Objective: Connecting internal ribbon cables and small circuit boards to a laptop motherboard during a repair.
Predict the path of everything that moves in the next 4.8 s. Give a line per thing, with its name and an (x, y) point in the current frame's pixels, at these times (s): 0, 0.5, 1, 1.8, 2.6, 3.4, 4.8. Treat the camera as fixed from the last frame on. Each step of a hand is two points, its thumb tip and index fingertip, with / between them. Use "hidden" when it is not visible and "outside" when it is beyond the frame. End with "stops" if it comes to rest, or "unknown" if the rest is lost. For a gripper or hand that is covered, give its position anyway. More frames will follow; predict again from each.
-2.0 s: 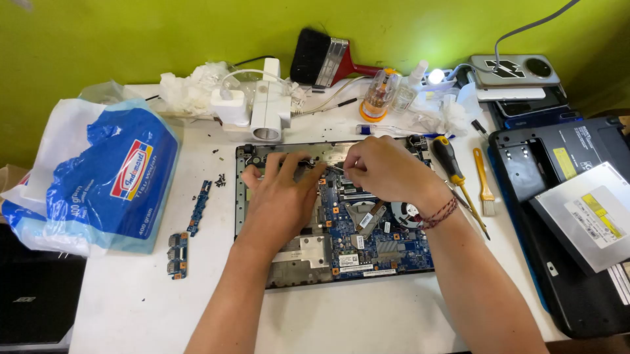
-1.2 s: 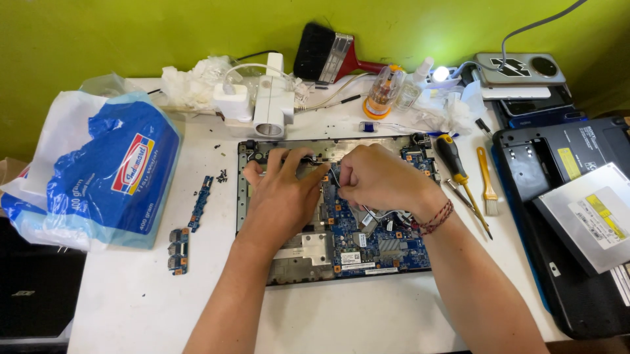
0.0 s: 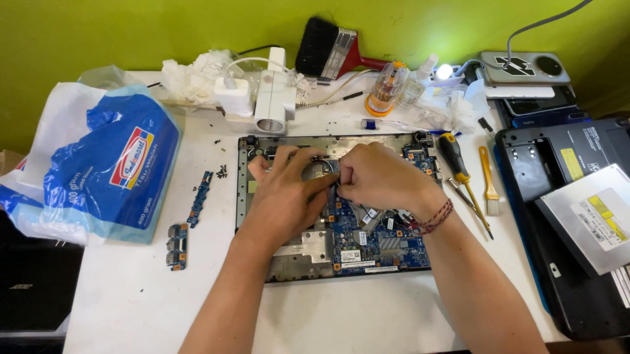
thin black and white antenna wires: (329, 166) (330, 164) (335, 168) (342, 167) (342, 167) (336, 169) (335, 168)
left hand: (323, 189)/(331, 184) (319, 186)/(332, 178) (321, 187)/(332, 181) (318, 178)/(327, 167) (324, 181)/(329, 169) (324, 186)/(332, 179) (317, 183)/(332, 175)
right hand: (340, 190)/(348, 194) (336, 187)/(341, 195) (350, 195)/(347, 193) (369, 182)/(367, 178) (369, 177)/(366, 180) (349, 199)/(351, 210) (342, 201)/(344, 211)

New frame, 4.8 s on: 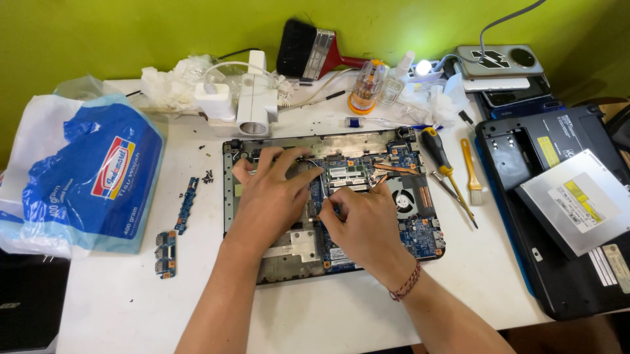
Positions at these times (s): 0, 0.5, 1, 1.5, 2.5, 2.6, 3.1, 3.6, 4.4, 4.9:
left hand: (302, 183)/(316, 174) (300, 185)/(314, 179) (311, 187)/(317, 181) (316, 179)/(316, 178) (315, 180)/(317, 177) (315, 180)/(316, 177) (314, 180)/(315, 178) (319, 188)/(317, 179) (319, 208)/(316, 179) (319, 221)/(318, 177)
right hand: (327, 199)/(330, 209) (329, 200)/(332, 214) (326, 203)/(332, 215) (330, 208)/(327, 215) (342, 207)/(336, 218) (340, 206)/(334, 217) (343, 210)/(340, 221) (330, 222)/(336, 236) (328, 227)/(331, 233) (329, 231)/(336, 240)

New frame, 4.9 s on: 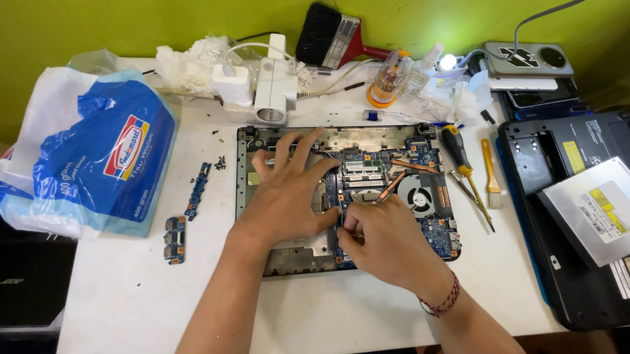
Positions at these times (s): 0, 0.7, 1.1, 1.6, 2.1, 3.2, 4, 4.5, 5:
left hand: (336, 215)/(336, 169) (332, 204)/(337, 159) (333, 207)/(339, 168) (336, 203)/(339, 164) (337, 214)/(340, 164) (331, 207)/(341, 160) (325, 194)/(335, 158) (335, 189)/(338, 179) (335, 189)/(335, 182)
right hand: (345, 226)/(351, 236) (342, 219)/(347, 229) (344, 240)/(346, 238) (346, 237)/(354, 250) (348, 235)/(353, 245) (347, 237)/(352, 247) (363, 254)/(357, 247) (356, 253)/(355, 248) (354, 246)/(355, 243)

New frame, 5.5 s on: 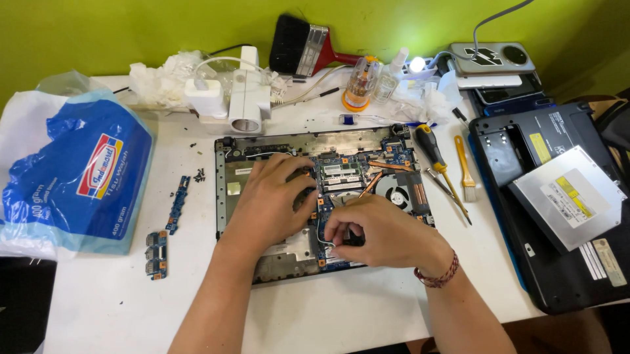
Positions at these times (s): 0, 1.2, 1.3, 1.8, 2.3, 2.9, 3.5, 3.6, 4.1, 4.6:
left hand: (312, 193)/(314, 187) (310, 189)/(312, 187) (311, 189)/(312, 188) (314, 192)/(313, 191) (315, 191)/(312, 193) (313, 187)/(314, 176) (314, 218)/(316, 205) (320, 241)/(319, 232) (328, 256)/(321, 250) (327, 247)/(318, 251)
right hand: (335, 252)/(333, 244) (340, 233)/(332, 231) (341, 230)/(332, 225) (335, 223)/(334, 222) (337, 229)/(345, 233) (340, 254)/(336, 250) (337, 247)/(337, 239) (337, 246)/(335, 243) (336, 248)/(327, 245) (344, 240)/(336, 240)

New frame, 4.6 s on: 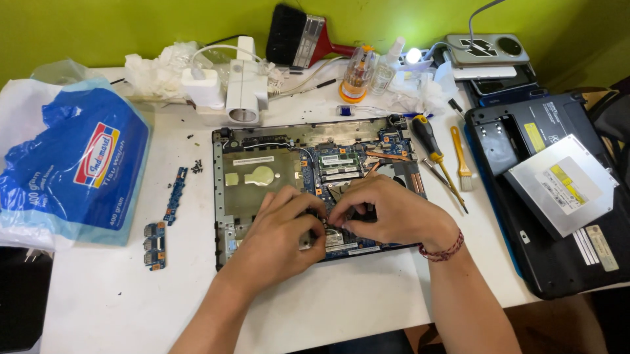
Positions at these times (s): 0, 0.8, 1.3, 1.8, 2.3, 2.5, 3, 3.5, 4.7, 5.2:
right hand: (342, 227)/(334, 227) (335, 226)/(332, 225) (335, 227)/(336, 225) (334, 228)/(333, 225) (334, 229)/(336, 226) (342, 225)/(341, 224) (335, 229)/(340, 221) (334, 229)/(338, 221) (328, 230)/(339, 225) (328, 231)/(339, 224)

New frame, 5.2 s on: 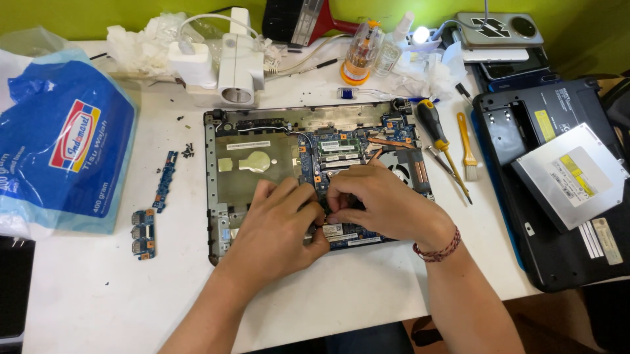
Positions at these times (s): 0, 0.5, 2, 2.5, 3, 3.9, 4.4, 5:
left hand: (318, 227)/(312, 226) (319, 225)/(313, 226) (317, 225)/(307, 191) stops

